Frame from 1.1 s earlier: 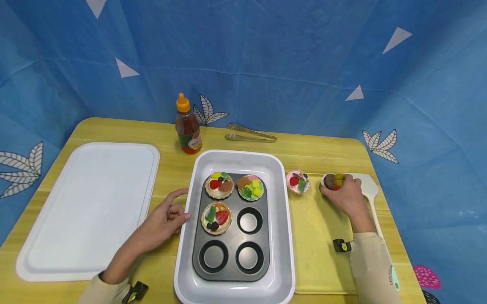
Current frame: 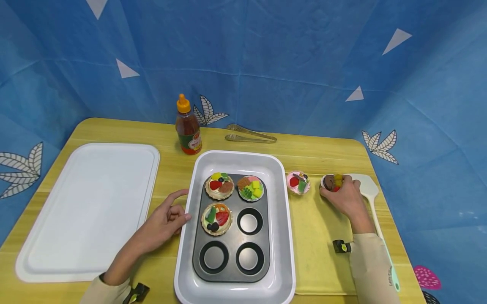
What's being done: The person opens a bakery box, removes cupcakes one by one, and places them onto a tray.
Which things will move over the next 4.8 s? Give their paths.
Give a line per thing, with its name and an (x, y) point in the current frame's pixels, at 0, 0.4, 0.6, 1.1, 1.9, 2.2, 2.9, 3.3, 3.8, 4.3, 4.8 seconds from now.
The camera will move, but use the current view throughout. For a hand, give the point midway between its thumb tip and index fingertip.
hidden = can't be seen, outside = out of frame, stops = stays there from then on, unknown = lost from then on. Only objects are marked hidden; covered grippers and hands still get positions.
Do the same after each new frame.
right hand: (332, 183) (331, 181) (333, 182) (344, 179) (329, 166) (300, 172) (252, 185) (235, 195) (219, 208) (216, 219) (214, 218)

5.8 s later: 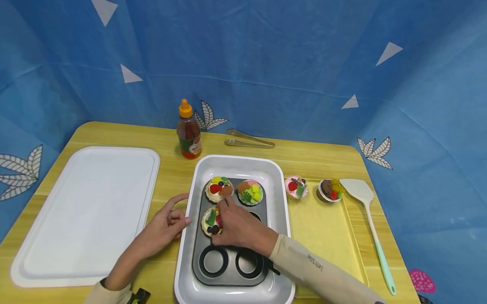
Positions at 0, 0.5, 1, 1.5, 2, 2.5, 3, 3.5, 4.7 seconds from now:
cream cupcake with blueberries, leaf and strawberry slices: (215, 221) (216, 218) (231, 207) (265, 197) (296, 193) (314, 202) (314, 208) (311, 213) (308, 214)
right hand: (217, 218) (216, 215) (233, 206) (265, 198) (295, 194) (311, 199) (312, 206) (309, 211) (306, 212)

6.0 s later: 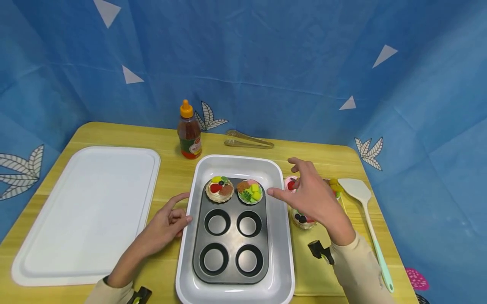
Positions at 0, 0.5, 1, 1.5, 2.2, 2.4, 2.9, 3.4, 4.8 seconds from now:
cupcake with green and yellow fruit and biscuit: (250, 192) (250, 192) (250, 192) (248, 189) (248, 190) (247, 189) (247, 189) (249, 187) (264, 189)
right hand: (280, 174) (252, 180) (247, 189) (246, 190) (248, 191) (248, 191) (248, 191) (249, 189) (262, 189)

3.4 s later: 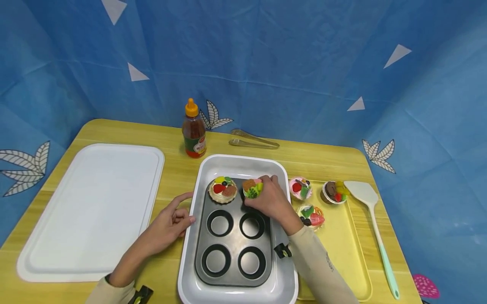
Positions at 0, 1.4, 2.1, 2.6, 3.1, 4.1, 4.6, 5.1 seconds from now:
cupcake with green and yellow fruit and biscuit: (253, 188) (269, 191) (313, 195) (348, 199) (356, 213) (345, 218) stops
right hand: (253, 190) (267, 190) (309, 193) (343, 199) (352, 212) (341, 218) stops

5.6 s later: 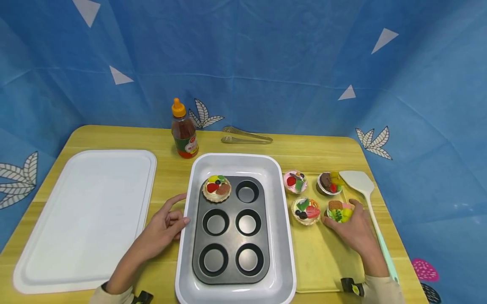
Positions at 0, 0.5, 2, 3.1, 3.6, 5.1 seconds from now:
right hand: (338, 207) (347, 205) (245, 189) (216, 186) stops

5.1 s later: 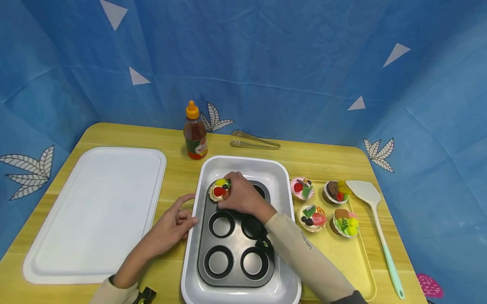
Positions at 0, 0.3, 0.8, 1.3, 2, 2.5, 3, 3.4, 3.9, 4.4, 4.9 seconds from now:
cream cupcake with strawberry and brown cookie: (221, 190) (222, 190) (223, 188) (225, 187) (237, 185) (257, 186) (282, 194) (305, 208) (332, 234) (323, 246) (316, 248)
right hand: (223, 191) (224, 191) (224, 188) (226, 186) (238, 185) (257, 185) (281, 193) (303, 206) (327, 229) (318, 241) (312, 244)

